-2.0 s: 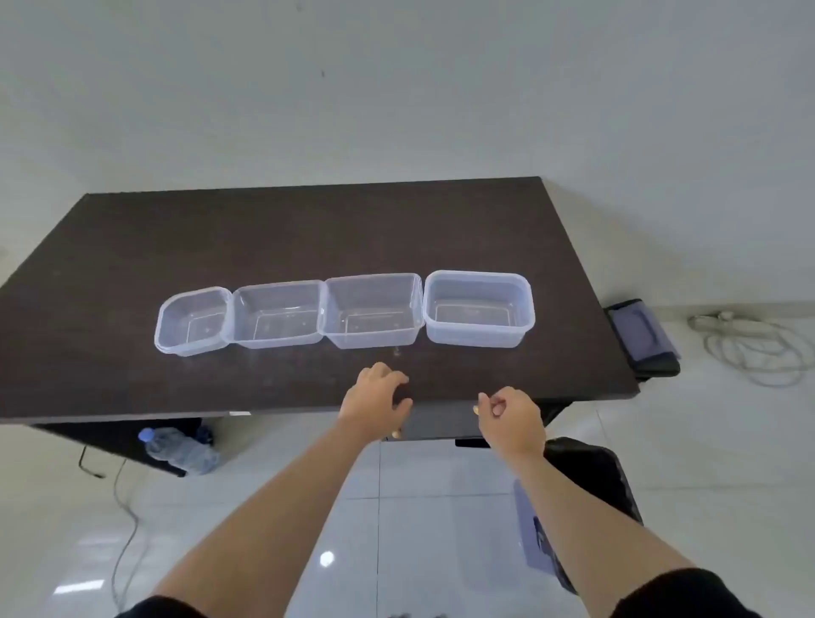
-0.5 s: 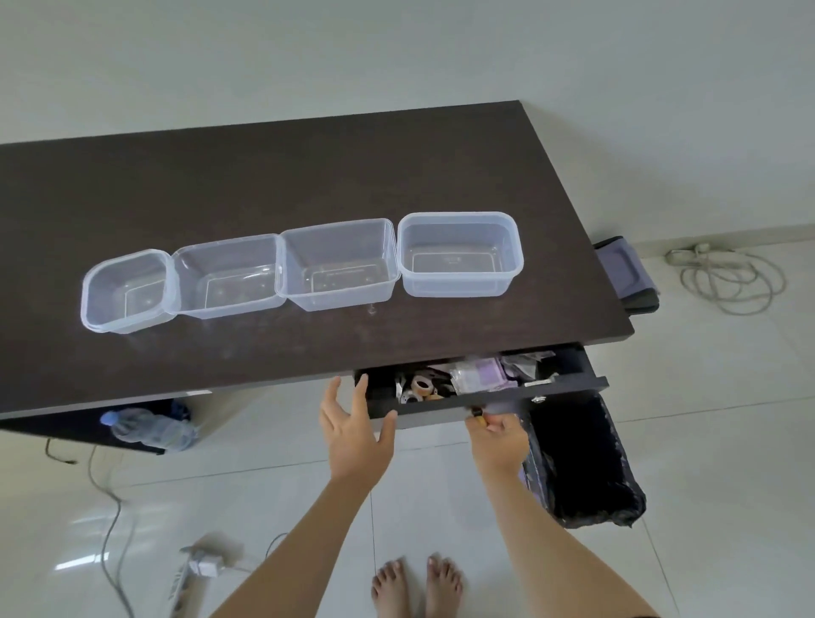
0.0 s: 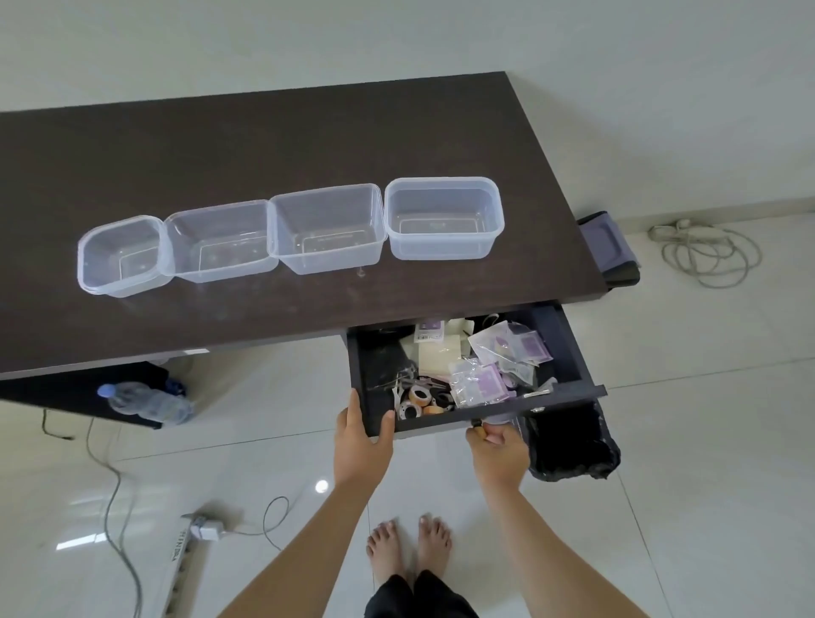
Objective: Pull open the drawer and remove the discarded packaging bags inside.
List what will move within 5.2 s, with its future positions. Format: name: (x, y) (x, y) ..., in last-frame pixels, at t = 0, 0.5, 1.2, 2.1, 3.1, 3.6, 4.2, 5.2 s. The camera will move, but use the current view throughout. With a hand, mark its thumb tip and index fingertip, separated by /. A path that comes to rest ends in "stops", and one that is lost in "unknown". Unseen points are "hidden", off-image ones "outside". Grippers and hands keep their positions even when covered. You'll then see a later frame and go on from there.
black desk drawer: (466, 370) (472, 396) (473, 406) (467, 401) stops
clear and pink packaging bags: (414, 342) (414, 342) (414, 342) (422, 356) (414, 390) (411, 378) (573, 372) (605, 387)
clear and purple packaging bags: (512, 347) (512, 347) (512, 347) (523, 395) (516, 402) (532, 391) (656, 365) (629, 405)
left hand: (389, 410)/(354, 385) (396, 469)/(358, 437) (402, 485)/(368, 439) (417, 435)/(434, 348) (405, 393)/(413, 387) (402, 381)/(406, 388) (546, 362)/(545, 386) (588, 402)/(585, 400)
right hand: (473, 431)/(479, 431) (481, 484)/(490, 483) (505, 504)/(518, 501) (491, 442)/(491, 386) (521, 404)/(517, 392) (535, 403)/(534, 386) (663, 381)/(664, 362) (629, 410)/(629, 399)

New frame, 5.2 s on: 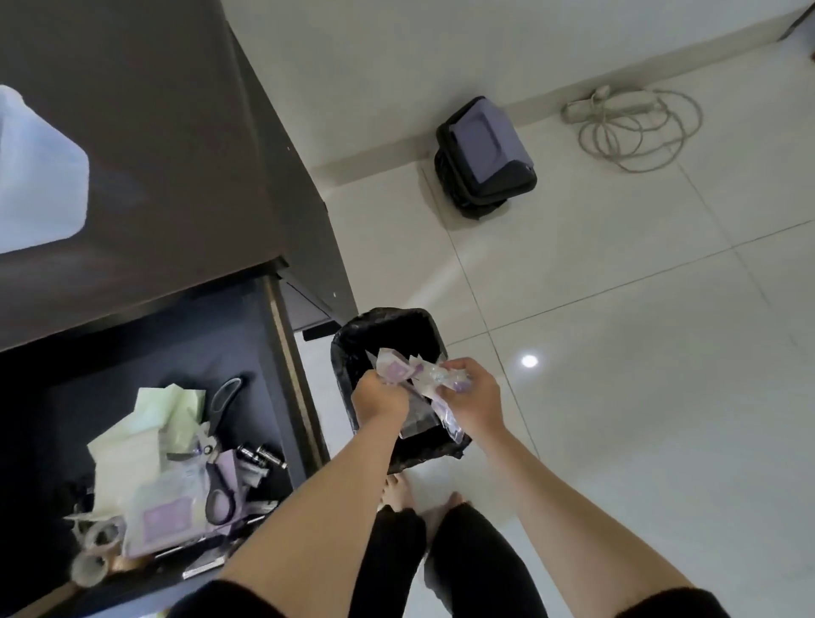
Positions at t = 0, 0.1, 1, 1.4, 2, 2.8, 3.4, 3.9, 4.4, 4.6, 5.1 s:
clear and purple packaging bags: (443, 382) (438, 382) (427, 401) hidden hidden hidden hidden hidden hidden hidden hidden
clear bag with purple label: (167, 512) (167, 512) (167, 512) (167, 512) (166, 509) (190, 496) (187, 426) (202, 427) (312, 377) (368, 375) (395, 392)
left hand: (390, 388)/(391, 383) (391, 381)/(390, 378) (411, 419)/(384, 386) (332, 492)/(331, 442) (143, 530)/(120, 468) (135, 519)/(132, 464) (131, 534)/(128, 487) (172, 524)/(153, 498) (279, 504)/(252, 473) (301, 501)/(276, 454) (307, 501)/(291, 465)
right hand: (442, 390)/(443, 375) (431, 388)/(432, 372) (441, 425)/(444, 393) (390, 459)/(388, 437) (170, 529)/(179, 461) (198, 481)/(194, 472) (212, 408)/(185, 402) (216, 387)/(191, 373) (338, 339)/(314, 322) (390, 351)/(376, 345) (404, 402)/(404, 375)

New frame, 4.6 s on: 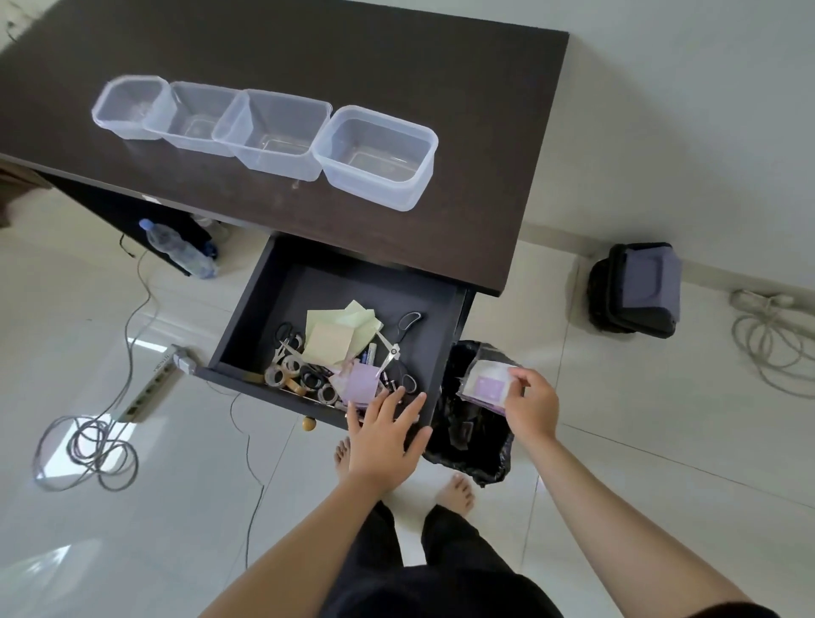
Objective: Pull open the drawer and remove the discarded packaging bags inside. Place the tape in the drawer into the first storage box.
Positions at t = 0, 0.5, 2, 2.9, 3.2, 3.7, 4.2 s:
clear bag with purple label: (489, 386) (480, 410) hidden hidden hidden hidden hidden
white and orange tape rolls: (281, 371) (281, 371) (290, 369) (293, 371) (292, 371) (284, 359) (262, 335)
white and orange tape rolls: (294, 386) (294, 386) (303, 383) (308, 384) (308, 383) (301, 373) (284, 342)
left hand: (426, 425)/(422, 391) (422, 428)/(418, 403) (273, 368)/(293, 357) (273, 367)/(287, 364) (275, 366)/(286, 363) (269, 356)/(277, 355) (250, 343)/(250, 343)
right hand: (517, 382)/(508, 372) (487, 419)/(494, 403) (295, 381)/(292, 379) (279, 384)/(304, 396) (290, 388)/(300, 385) (289, 381)/(296, 377) (261, 355)/(276, 350)

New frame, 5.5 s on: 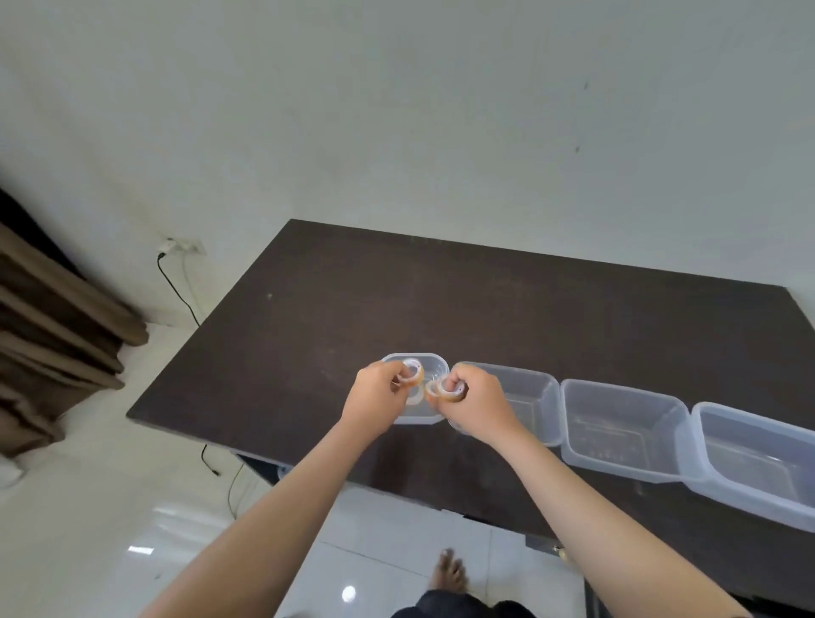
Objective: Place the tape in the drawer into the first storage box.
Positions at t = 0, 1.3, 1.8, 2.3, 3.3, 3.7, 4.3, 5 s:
white and orange tape rolls: (410, 375) (400, 407) stops
white and orange tape rolls: (444, 389) (424, 399) stops
left hand: (404, 385)/(410, 381) (502, 570)/(503, 533) outside outside outside outside outside outside
right hand: (434, 396)/(455, 398) (539, 586)/(534, 571) outside outside outside outside outside outside

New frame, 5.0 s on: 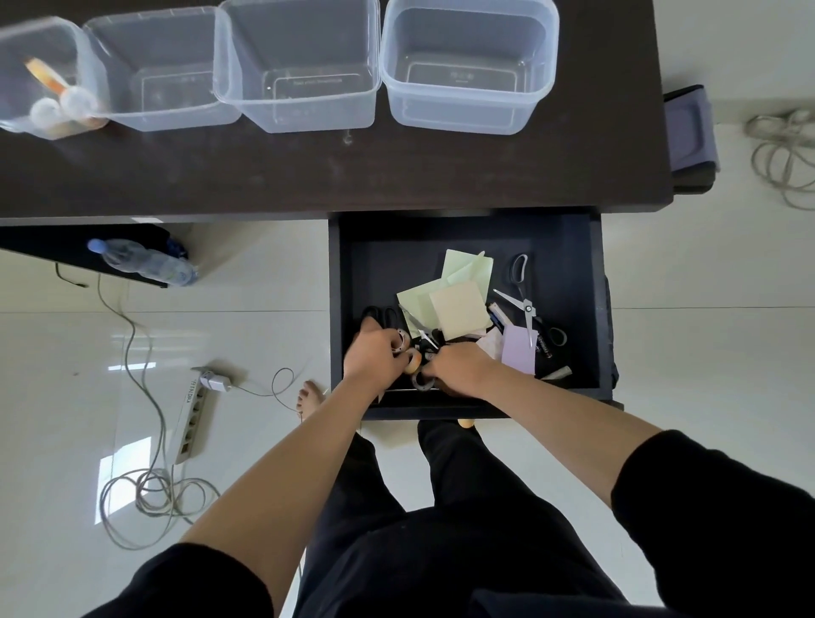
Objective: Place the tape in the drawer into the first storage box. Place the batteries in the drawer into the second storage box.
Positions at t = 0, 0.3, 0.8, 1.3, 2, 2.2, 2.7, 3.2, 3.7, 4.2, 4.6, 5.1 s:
pair of orange tape rolls: (406, 352) (412, 351) (407, 343) (381, 306) (339, 211) (280, 154) (15, 36) (19, 67) (52, 100) (52, 100) (52, 100) hidden
pair of orange tape rolls: (425, 378) (435, 374) (434, 367) (424, 303) (358, 223) (318, 173) (83, 39) (60, 68) (59, 69) (59, 69) (59, 69) hidden
left hand: (408, 351)/(397, 351) (414, 354)/(404, 347) (406, 347)/(398, 337) (380, 310)/(375, 305) (334, 216)/(332, 213) (275, 158)/(273, 151) (5, 40)/(11, 44) (14, 93)/(18, 68) (7, 98)/(29, 62) (198, 190)/(216, 176) (413, 302)/(424, 288) (466, 335)/(468, 300)
right hand: (443, 371)/(430, 374) (444, 379)/(433, 374) (448, 382)/(441, 380) (426, 324)/(425, 317) (327, 234)/(332, 229) (291, 184)/(292, 176) (35, 43)/(37, 41) (18, 65)/(24, 52) (72, 82)/(63, 70) (261, 185)/(253, 178) (486, 311)/(478, 306) (527, 364)/(531, 340)

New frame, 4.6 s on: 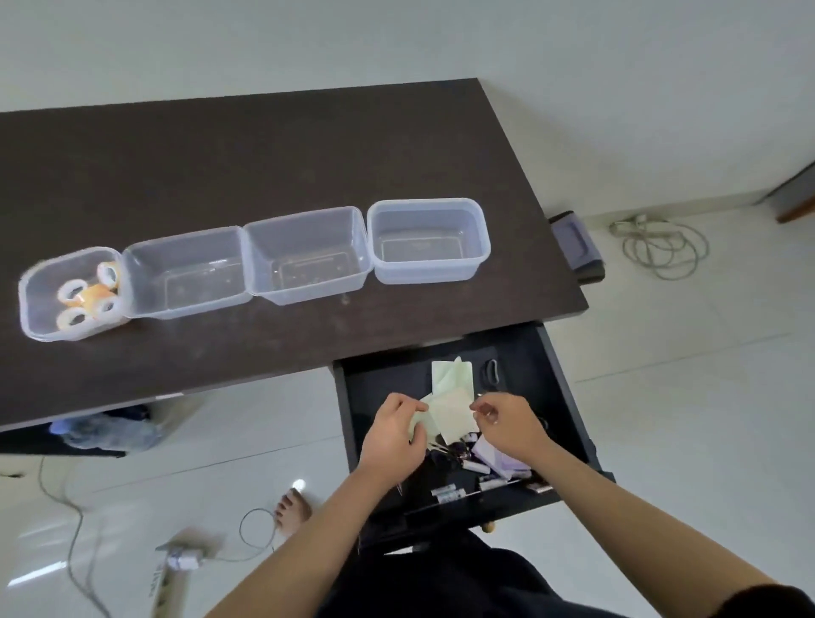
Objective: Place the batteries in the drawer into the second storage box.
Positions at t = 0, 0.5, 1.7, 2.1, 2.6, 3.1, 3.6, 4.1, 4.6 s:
beige sticky note pad: (453, 414) (456, 411) (398, 408) (391, 409) (383, 405) stops
light green sticky note pad: (452, 376) (452, 376) (456, 377) (453, 371) (446, 355) stops
pale yellow-green sticky note pad: (424, 420) (405, 417) hidden hidden (441, 418) (429, 422) stops
pink sticky note pad: hidden hidden (466, 415) (462, 411) (442, 385) (429, 386) (431, 384) stops
purple sticky note pad: (504, 459) (511, 443) (486, 421) (488, 421) (486, 408) (478, 411) (471, 413) (465, 399) (409, 381)
pale lilac sticky note pad: (488, 452) (488, 452) (484, 452) (488, 449) (487, 445) (489, 441) (488, 442) (483, 431) (488, 385)
large black-handled scissors: (506, 396) (506, 396) (506, 396) (506, 396) (506, 396) (506, 396) (506, 396) (497, 384) (493, 359)
left hand: (420, 421)/(426, 406) (465, 440)/(459, 407) (469, 443)/(457, 391) (455, 426)/(461, 384) (453, 412)/(439, 372) (430, 428)/(420, 377) (454, 426)/(449, 391) (454, 412)/(464, 399) (404, 410)/(407, 388)
right hand: (480, 415)/(471, 412) (523, 454)/(519, 431) (483, 471)/(496, 416) (495, 463)/(502, 414) (490, 462)/(495, 420) (498, 455)/(489, 416) (495, 462)/(482, 418) (485, 448)/(475, 406) (499, 401)/(495, 382)

